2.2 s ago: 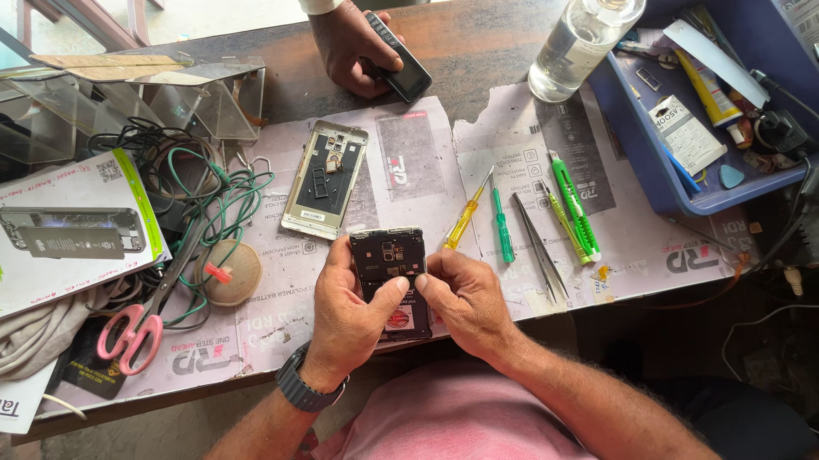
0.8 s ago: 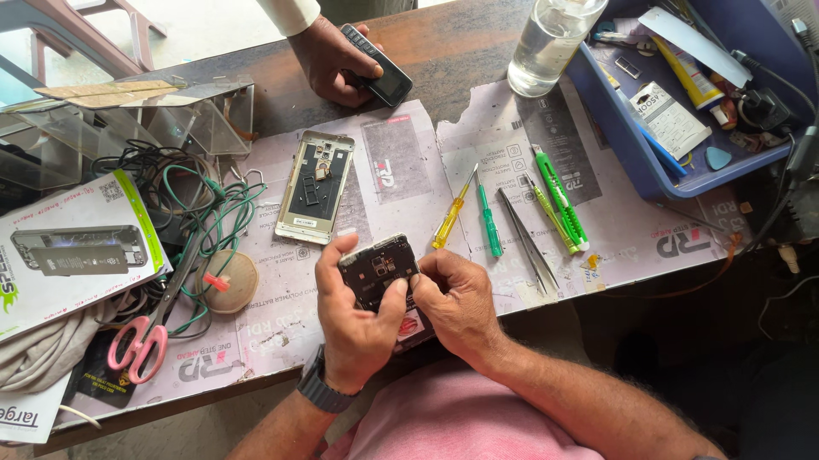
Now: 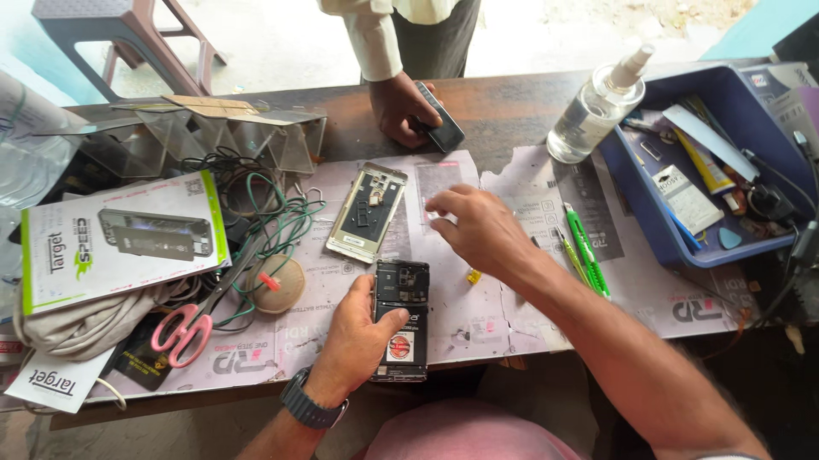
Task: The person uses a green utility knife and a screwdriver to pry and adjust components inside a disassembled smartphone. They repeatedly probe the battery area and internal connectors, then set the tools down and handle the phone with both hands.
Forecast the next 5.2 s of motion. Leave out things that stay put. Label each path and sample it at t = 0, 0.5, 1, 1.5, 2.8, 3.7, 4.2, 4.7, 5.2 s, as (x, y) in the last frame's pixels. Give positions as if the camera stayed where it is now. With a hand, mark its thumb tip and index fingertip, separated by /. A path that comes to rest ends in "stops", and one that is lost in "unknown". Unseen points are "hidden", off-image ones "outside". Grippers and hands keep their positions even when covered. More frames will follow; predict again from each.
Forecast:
black opened smartphone with battery: (401, 321) (425, 309) (436, 300) (378, 298) (345, 283) (369, 266) (357, 278) (328, 295) (329, 295)
gold phone housing: (366, 212) (366, 212) (366, 212) (366, 212) (384, 272) (367, 281) (358, 286) hidden hidden
left hand: (403, 313)/(396, 288) (418, 299)/(412, 274) (427, 298)/(429, 272) (368, 296)/(374, 265) (334, 261)/(330, 239) (383, 291)/(345, 257) (282, 304)/(273, 281) (255, 280)/(253, 285) (249, 297)/(244, 283)
right hand: (430, 225)/(430, 212) (478, 264)/(464, 254) (501, 265)/(480, 269) (494, 252)/(477, 246) (412, 292)/(394, 290) (405, 277)/(404, 246) (397, 281)/(380, 224) (366, 298)/(348, 255) (504, 269)/(496, 245)

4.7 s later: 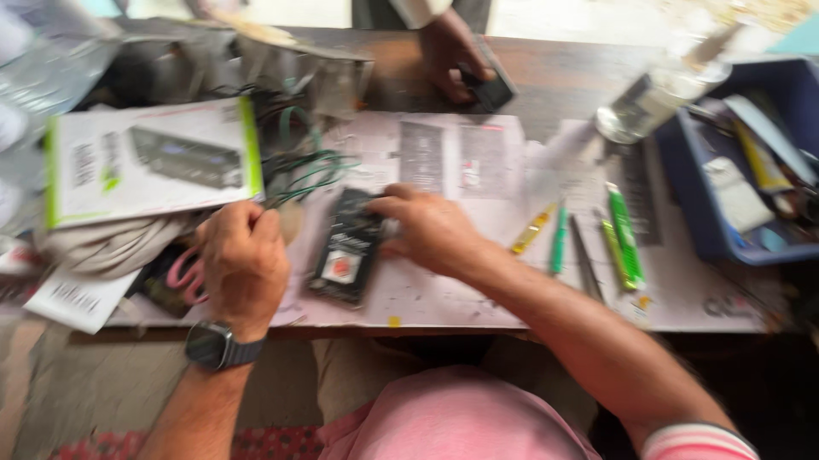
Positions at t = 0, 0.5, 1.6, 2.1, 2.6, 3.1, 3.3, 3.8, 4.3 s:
large green utility knife: (624, 235) (624, 235) (616, 227) (612, 223) (526, 217) (723, 141) (719, 127) (743, 155) (727, 184)
slim yellow-green cutter: (614, 252) hidden hidden (624, 226) hidden hidden hidden hidden (726, 197)
yellow screwdriver: (532, 230) (532, 230) (559, 224) (550, 221) (629, 185) (714, 145) (705, 176) hidden hidden
left hand: (271, 225)/(269, 231) (264, 243)/(259, 228) (555, 251)/(544, 202) (551, 243)/(538, 194) (527, 275)/(509, 255) (504, 290)/(490, 267) (485, 287)/(470, 265) (472, 290)/(455, 268) (486, 281)/(487, 283)
right hand: (385, 254)/(369, 208) (532, 237)/(526, 212) (629, 249)/(635, 236) (616, 240)/(616, 223) (557, 238)/(560, 211) (731, 184)/(751, 143) (736, 155)/(738, 141) (749, 175)/(776, 156) (665, 288)/(679, 280)

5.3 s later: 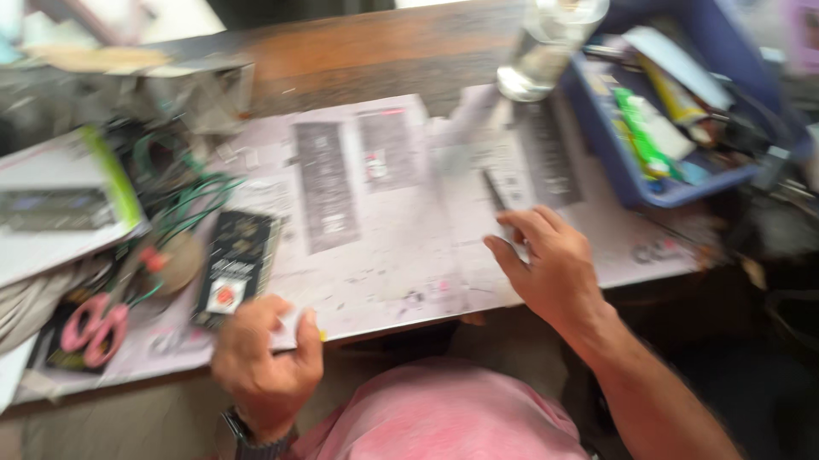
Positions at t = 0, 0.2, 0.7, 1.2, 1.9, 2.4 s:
left hand: (312, 307)/(283, 300) (268, 298)/(197, 276) (343, 294)/(309, 285) (337, 293)/(325, 315) (315, 301)/(304, 321) (289, 297)/(250, 291)
right hand: (490, 243)/(503, 221) (457, 266)/(467, 254) (441, 271)/(450, 270) (437, 272)/(448, 268) (439, 274)/(452, 266) (445, 270)/(454, 265)

